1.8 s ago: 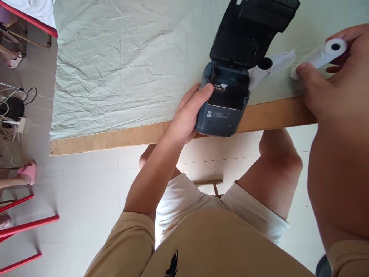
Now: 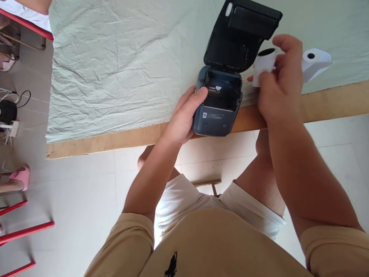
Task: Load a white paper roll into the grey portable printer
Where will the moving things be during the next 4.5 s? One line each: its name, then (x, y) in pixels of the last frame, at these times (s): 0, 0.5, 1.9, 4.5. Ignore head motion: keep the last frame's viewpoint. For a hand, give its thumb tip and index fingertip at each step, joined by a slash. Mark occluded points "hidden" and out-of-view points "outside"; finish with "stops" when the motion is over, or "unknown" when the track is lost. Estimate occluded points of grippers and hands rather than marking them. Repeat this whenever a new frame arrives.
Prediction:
thin white paper roll with wide black core: (264, 67) hidden (220, 102) (221, 112)
left hand: (203, 77)/(210, 95) (197, 75)/(212, 95) (216, 111)/(201, 68) (219, 109)/(200, 64)

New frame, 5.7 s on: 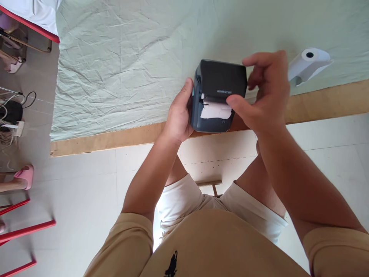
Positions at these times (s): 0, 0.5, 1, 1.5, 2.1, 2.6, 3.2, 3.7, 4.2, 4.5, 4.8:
thin white paper roll with wide black core: (217, 110) (219, 94) (283, 50) (255, 72) (249, 74) stops
thicker white paper roll with small core: (303, 64) (303, 64) (303, 64) (303, 64) (298, 61) (290, 66) (291, 67) (299, 62) (217, 90) (213, 96) (219, 99)
left hand: (191, 60)/(209, 88) (210, 76)/(208, 93) (196, 81)/(208, 93) (193, 82)/(209, 92) (197, 85)/(209, 92) (199, 82)/(210, 91) (201, 81)/(210, 89) (199, 81)/(211, 91) (206, 85)/(210, 93) (220, 95)/(207, 80) (218, 105)/(207, 72)
right hand: (225, 100)/(239, 69) (226, 83)/(226, 85) (260, 65)/(264, 49) (238, 88)/(247, 67) (274, 80)/(298, 48) (275, 83)/(294, 48) (274, 88)/(294, 42) (257, 96)/(298, 38) (227, 92)/(225, 99) (230, 110)/(226, 105) (257, 89)/(272, 28)

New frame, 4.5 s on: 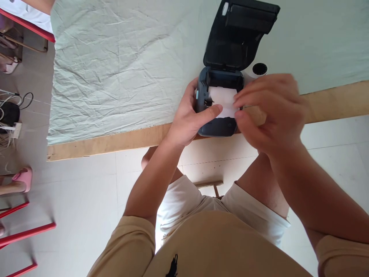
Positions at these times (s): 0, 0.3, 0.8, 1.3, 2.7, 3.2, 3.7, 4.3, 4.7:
thicker white paper roll with small core: (223, 100) (224, 102) (224, 118) (224, 117) (260, 73) (304, 63) (310, 59) stops
left hand: (224, 96)/(210, 80) (223, 107)/(210, 72) (215, 87)/(212, 85) (195, 77)/(211, 85) (202, 68)/(211, 95) (199, 75)/(214, 91) (198, 78)/(210, 93) (202, 81)/(210, 94) (206, 72)/(212, 92)
right hand: (236, 112)/(231, 107) (265, 91)/(286, 25) (221, 101)/(253, 110) (223, 103)/(246, 112) (237, 92)/(234, 72) (272, 77)/(294, 58) unknown

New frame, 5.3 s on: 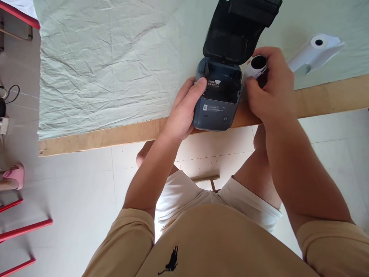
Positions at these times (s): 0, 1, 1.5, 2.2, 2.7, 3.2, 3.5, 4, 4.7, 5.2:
grey portable printer: (218, 90) (217, 91) (217, 90) (218, 88) (218, 87) (215, 92) (214, 93) (213, 96) (223, 86) (222, 86)
thin white paper roll with wide black core: (255, 68) (250, 71) (251, 72) (247, 69) (248, 73) (247, 74) (245, 73) (244, 73) (256, 10) (241, 40)
left hand: (197, 72)/(210, 86) (195, 69)/(208, 87) (193, 63)/(209, 85) (204, 71)/(206, 85) (206, 71)/(208, 83) (195, 86)/(201, 85) (191, 93)/(200, 84) (194, 92)/(197, 92) (210, 77)/(206, 81) (212, 69)/(212, 80)
right hand: (246, 86)/(245, 55) (239, 85)/(238, 61) (235, 87)/(235, 71) (232, 86)/(232, 72) (234, 91)/(232, 74) (239, 94)/(230, 76) (238, 94)/(229, 76) (239, 93)/(226, 77) (245, 55)/(244, 39) (242, 67)/(233, 66)

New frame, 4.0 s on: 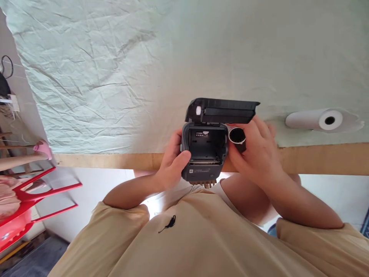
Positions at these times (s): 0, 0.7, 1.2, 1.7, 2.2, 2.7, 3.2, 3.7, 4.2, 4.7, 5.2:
grey portable printer: (205, 148) (215, 144) (213, 148) (214, 149) (213, 148) (214, 150) (214, 153) (215, 148) (212, 142) (214, 147) (213, 143)
thin white paper roll with wide black core: (238, 139) (238, 140) (226, 144) (220, 142) (212, 155) (216, 149) (211, 167) (211, 164) (207, 158) (216, 146) (225, 158)
left hand: (185, 149)/(191, 132) (201, 139)/(200, 131) (203, 140)/(205, 133) (206, 140)/(205, 133) (200, 145)/(203, 126) (214, 163)/(200, 108) (200, 158)/(201, 127) (191, 159)/(209, 126) (175, 123)/(189, 138) (196, 143)/(205, 138) (198, 143)/(206, 133)
right hand: (233, 141)/(222, 127) (234, 150)/(232, 145) (231, 150)/(221, 154) (231, 148)/(219, 153) (210, 173)/(208, 169) (254, 152)/(258, 110) unknown

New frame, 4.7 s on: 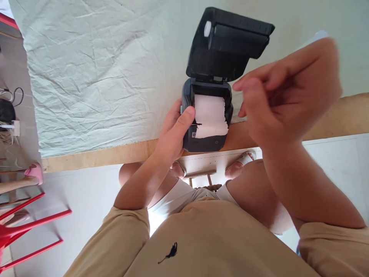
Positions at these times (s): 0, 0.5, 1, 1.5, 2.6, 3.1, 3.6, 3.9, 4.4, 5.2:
thin white paper roll with wide black core: (210, 112) (220, 117) (264, 78) (243, 82) stops
thicker white paper roll with small core: (304, 69) (304, 69) (304, 69) (304, 69) (285, 73) (283, 74) (236, 95) (210, 99) (202, 116) (208, 136)
left hand: (187, 97)/(199, 110) (189, 101)/(199, 104) (191, 95)/(198, 103) (197, 97)/(200, 103) (197, 96)/(200, 105) (199, 99)/(200, 106) (196, 99)/(198, 104) (196, 103)/(202, 101) unknown
right hand: (189, 110)/(191, 74) (223, 119)/(215, 106) (231, 88)/(244, 81) (277, 74)/(304, 45) (259, 91)/(284, 43) (256, 90)/(272, 51) (222, 104)/(239, 71) (213, 103)/(208, 103) (197, 136)/(198, 128) (219, 108)/(244, 133)

